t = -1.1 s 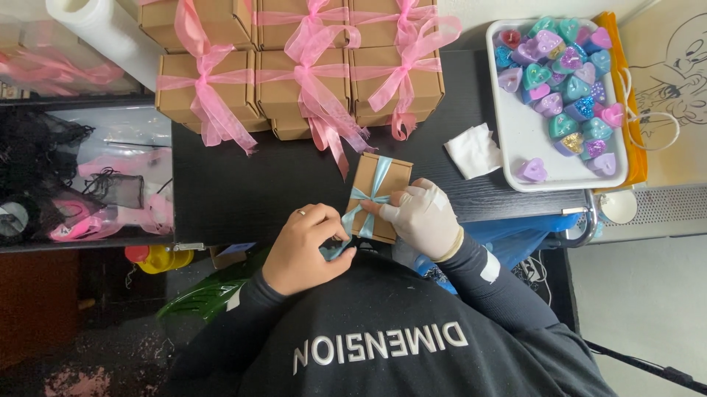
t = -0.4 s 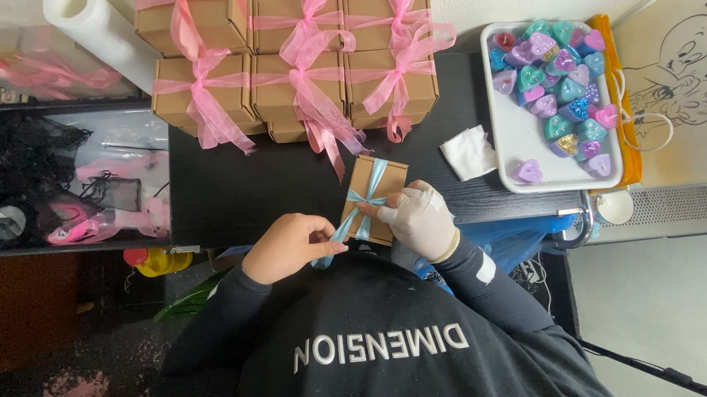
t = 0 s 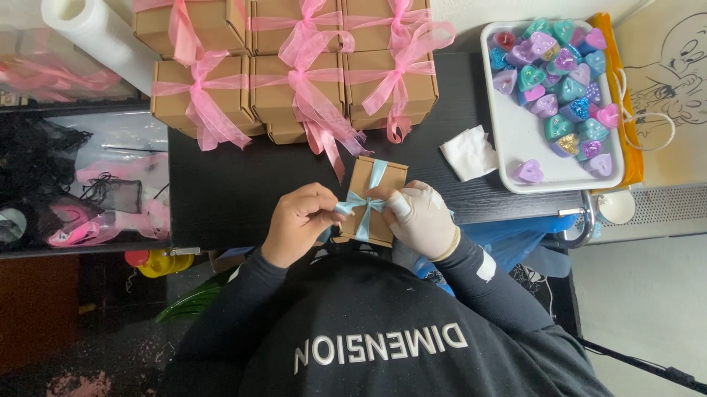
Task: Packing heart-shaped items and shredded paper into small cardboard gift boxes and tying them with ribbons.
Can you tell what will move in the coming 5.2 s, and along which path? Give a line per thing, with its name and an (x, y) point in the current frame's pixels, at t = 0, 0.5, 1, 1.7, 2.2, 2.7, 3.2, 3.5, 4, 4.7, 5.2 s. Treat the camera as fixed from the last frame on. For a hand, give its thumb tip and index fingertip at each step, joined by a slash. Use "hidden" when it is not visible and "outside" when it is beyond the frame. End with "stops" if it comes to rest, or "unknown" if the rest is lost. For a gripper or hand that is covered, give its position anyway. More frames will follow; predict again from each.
left hand: (344, 219)/(344, 214) (359, 214)/(357, 213) (372, 213)/(375, 210) (374, 213)/(377, 184) (377, 211)/(383, 175) (371, 206)/(376, 198) (371, 203)/(376, 197) (376, 206)/(382, 176) (370, 205)/(372, 195) (377, 213)/(370, 195) (371, 220)/(365, 201)
right hand: (388, 208)/(372, 192) (388, 206)/(386, 184) (391, 202)/(390, 185) (420, 199)/(422, 210) (382, 223)/(370, 215) (389, 244)/(399, 226) (384, 218)/(395, 213) (386, 222)/(388, 220) (393, 217)/(396, 211) (382, 231)/(386, 202) (381, 215)/(393, 215)

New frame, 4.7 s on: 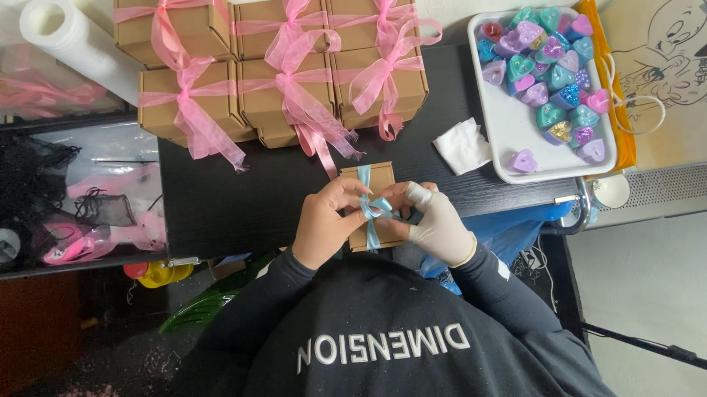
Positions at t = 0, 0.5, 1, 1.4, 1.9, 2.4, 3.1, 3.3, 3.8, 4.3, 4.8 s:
small cardboard gift box: (371, 206) (370, 206) (371, 202) (374, 204) (372, 202) (373, 197) (367, 199) (363, 200) (332, 195) outside outside
light blue satin ribbon: (372, 206) (371, 211) (368, 207) (370, 209) (368, 206) (371, 202) (365, 202) (369, 208) (347, 199) outside outside
left hand: (374, 211)/(366, 194) (368, 218)/(361, 200) (328, 207)/(313, 184) (329, 209)/(309, 190) (330, 207)/(310, 183) (337, 214)/(321, 189) (343, 225)/(342, 213) (349, 238)/(352, 227) (241, 205)/(238, 201) (256, 211)/(249, 205) (249, 199)/(241, 192)
right hand: (379, 229)/(382, 199) (378, 213)/(390, 212) (400, 201)/(414, 210) (400, 211)/(407, 192) (418, 199)/(423, 200) (432, 191)/(423, 166) (366, 252)/(397, 169) (376, 244)/(370, 177) (358, 238)/(339, 156) (310, 36)/outside (294, 33)/outside

